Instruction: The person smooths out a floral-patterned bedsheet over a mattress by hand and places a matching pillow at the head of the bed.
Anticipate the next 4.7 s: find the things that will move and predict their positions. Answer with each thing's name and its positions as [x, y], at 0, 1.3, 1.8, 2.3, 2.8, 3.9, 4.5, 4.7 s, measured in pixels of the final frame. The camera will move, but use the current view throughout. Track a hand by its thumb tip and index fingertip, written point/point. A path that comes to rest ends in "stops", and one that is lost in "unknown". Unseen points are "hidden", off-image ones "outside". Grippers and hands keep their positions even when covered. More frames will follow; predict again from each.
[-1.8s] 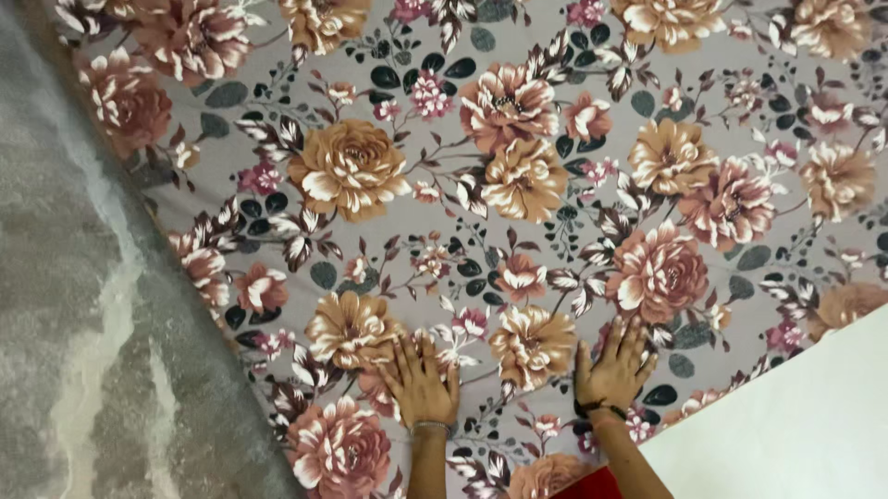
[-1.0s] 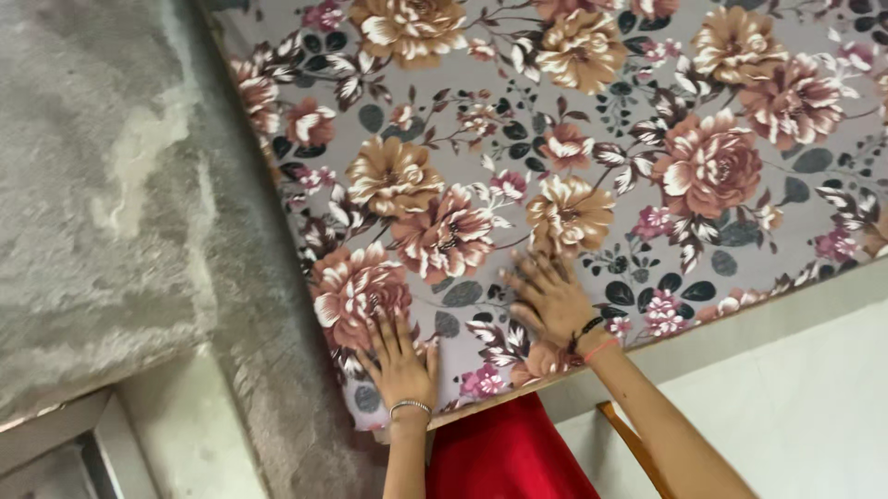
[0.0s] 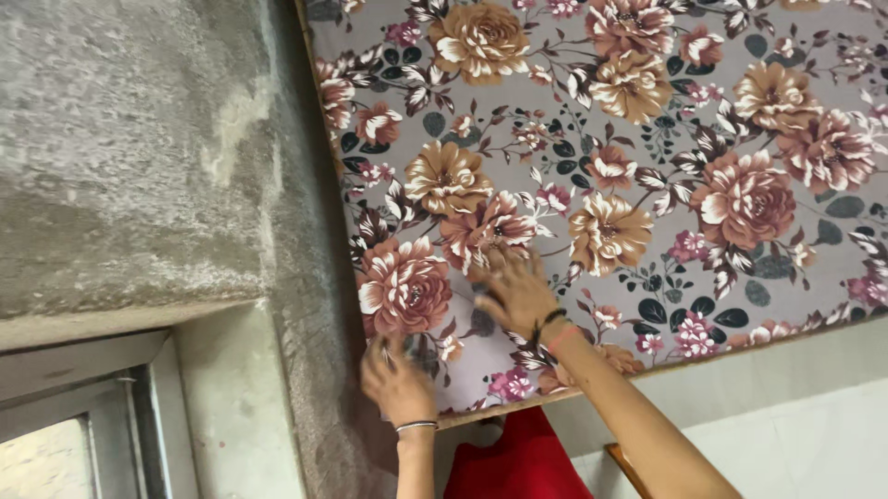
grey floral bedsheet: [583, 180] [543, 174] [590, 156] [612, 134] [636, 114] [856, 56] outside outside
left hand: [413, 361]/[394, 333] [552, 314]/[546, 273] [641, 287]/[635, 252] [696, 287]/[680, 249] [750, 275]/[748, 241] outside/[874, 185] outside outside
right hand: [477, 302]/[471, 263] [655, 245]/[682, 218] [723, 266]/[759, 245] [796, 266]/[840, 260] [816, 230]/[865, 224] outside outside outside

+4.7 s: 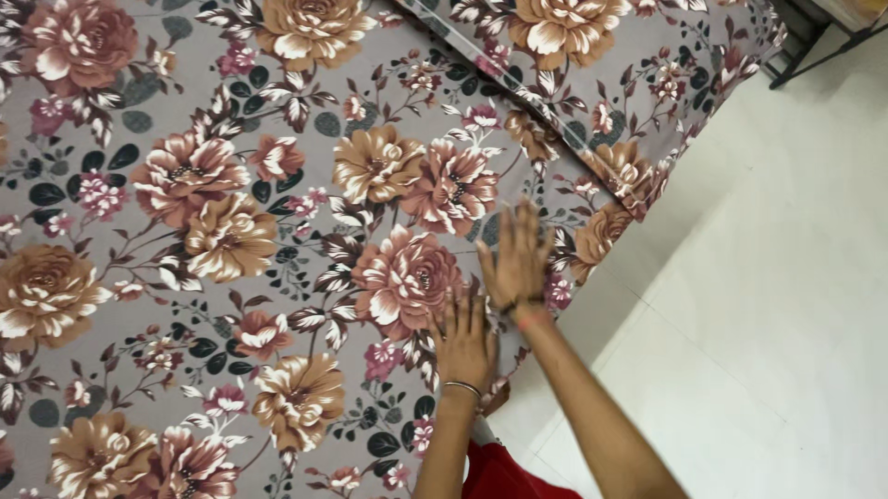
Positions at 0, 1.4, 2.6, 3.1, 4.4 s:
grey floral bedsheet: [284, 249] [327, 209] [266, 278] [185, 389] outside
left hand: [492, 330]/[476, 291] [520, 338]/[549, 282] [458, 408]/[477, 366] outside/[390, 466] outside
right hand: [480, 243]/[507, 202] [590, 222]/[586, 232] [482, 318]/[486, 277] [447, 409]/[469, 387] outside

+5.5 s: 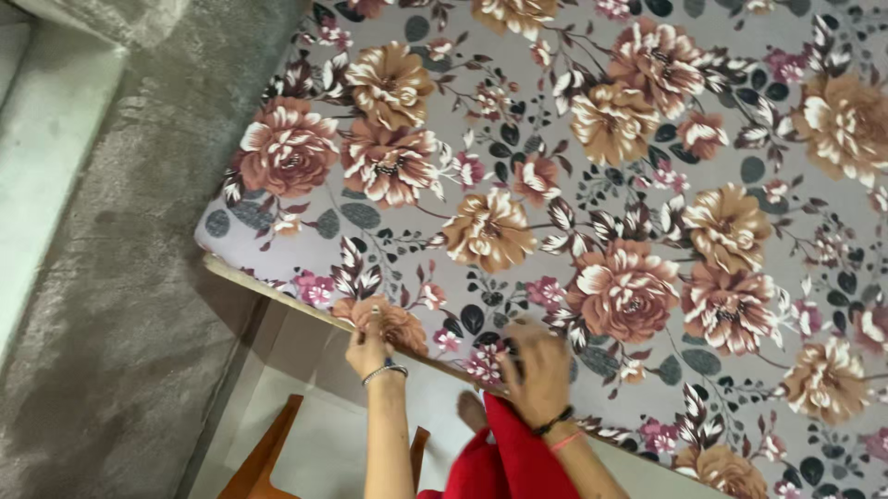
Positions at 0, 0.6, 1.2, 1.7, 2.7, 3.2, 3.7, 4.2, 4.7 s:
grey floral bedsheet: [583, 201] [537, 146] [508, 136] [503, 107] [641, 72] outside [657, 8] [644, 5] [620, 11]
left hand: [376, 313]/[372, 314] [280, 252]/[243, 254] [286, 183]/[273, 173] [310, 134]/[311, 106] [501, 24]/outside outside outside outside outside
right hand: [501, 356]/[512, 329] [549, 270]/[577, 251] [345, 241]/[355, 218] [274, 172]/[281, 149] [535, 109]/[542, 98] [494, 5]/outside outside outside outside

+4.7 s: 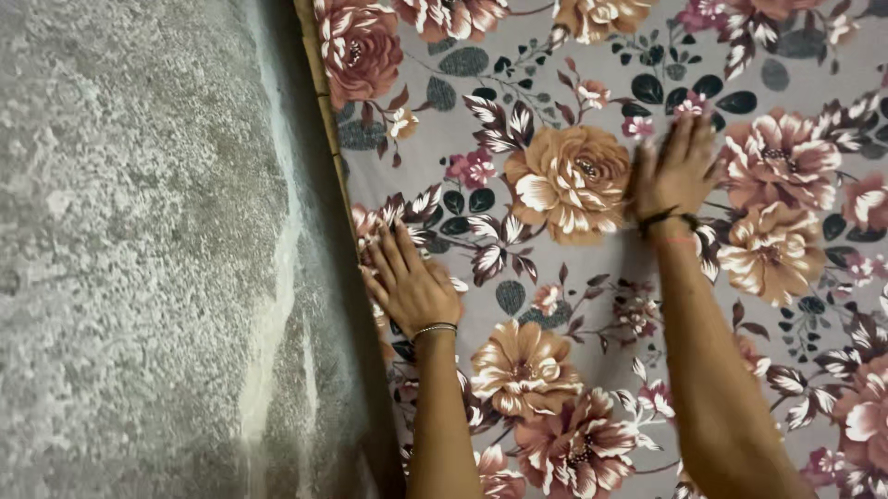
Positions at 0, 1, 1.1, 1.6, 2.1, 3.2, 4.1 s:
grey floral bedsheet: [610, 236] [605, 428] [597, 420] [593, 445] [557, 442] [564, 382] [605, 363]
left hand: [432, 262]/[393, 224] [444, 477]/[450, 431] [432, 476]/[432, 432] outside/[392, 470] outside outside [620, 498]/[627, 457]
right hand: [628, 148]/[667, 113] outside outside outside outside outside [628, 493]/[632, 464]

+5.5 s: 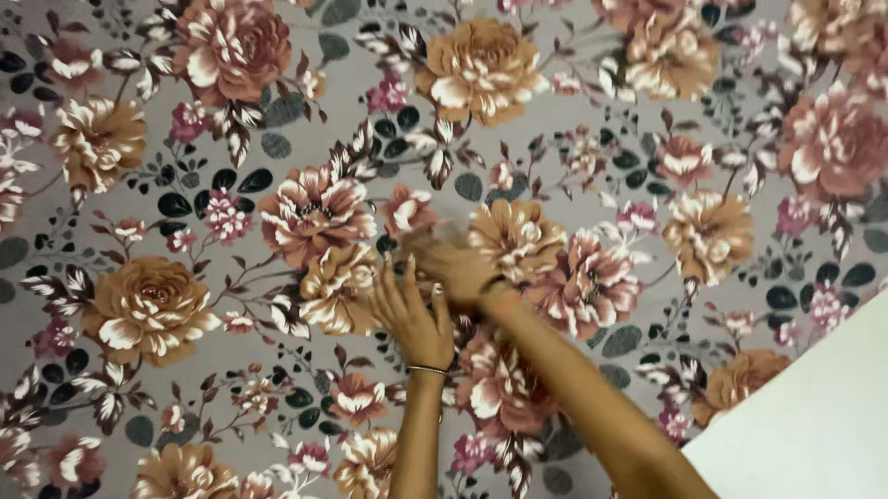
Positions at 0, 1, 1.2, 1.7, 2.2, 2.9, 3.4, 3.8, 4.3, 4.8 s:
grey floral bedsheet: [409, 236] [439, 171] [430, 159] [447, 146] [477, 198] [436, 262] [389, 313] [356, 358] [380, 345] [522, 272]
left hand: [436, 286]/[408, 256] [486, 214]/[438, 185] [486, 212]/[439, 185] [486, 222]/[439, 194] [459, 222]/[411, 197] [613, 424]/[593, 381] [506, 437]/[507, 412] [464, 497]/[443, 456] [476, 490]/[447, 457] [654, 374]/[637, 336]
right hand: [439, 285]/[430, 264] [421, 208]/[413, 193] [368, 190]/[341, 164] [431, 124]/[440, 95] [541, 220]/[560, 190] [562, 349]/[554, 312] [509, 437]/[498, 396] [621, 411]/[636, 387] [623, 390]/[645, 346] [625, 331]/[621, 303]

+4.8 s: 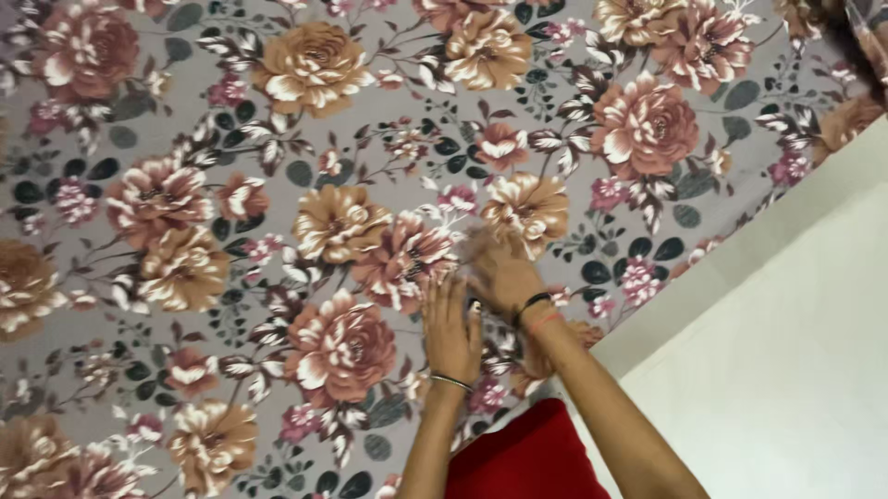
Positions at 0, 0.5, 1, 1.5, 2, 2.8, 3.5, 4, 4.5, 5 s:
grey floral bedsheet: [361, 222] [451, 187] [446, 147] [444, 81] [449, 30] outside [440, 3] [474, 54] [467, 89] [473, 107]
left hand: [473, 310]/[458, 276] [562, 225]/[545, 196] [537, 185]/[509, 168] [489, 132]/[469, 116] [481, 23]/[456, 2] [501, 18]/outside [492, 16]/outside [519, 44]/[475, 15] [671, 156]/[643, 129] [649, 215]/[622, 179]
right hand: [470, 280]/[470, 255] [564, 265]/[560, 226] [525, 241]/[518, 218] [534, 107]/[534, 63] outside outside outside [586, 80]/[600, 42] [683, 107]/[704, 91] [791, 150]/[850, 133]

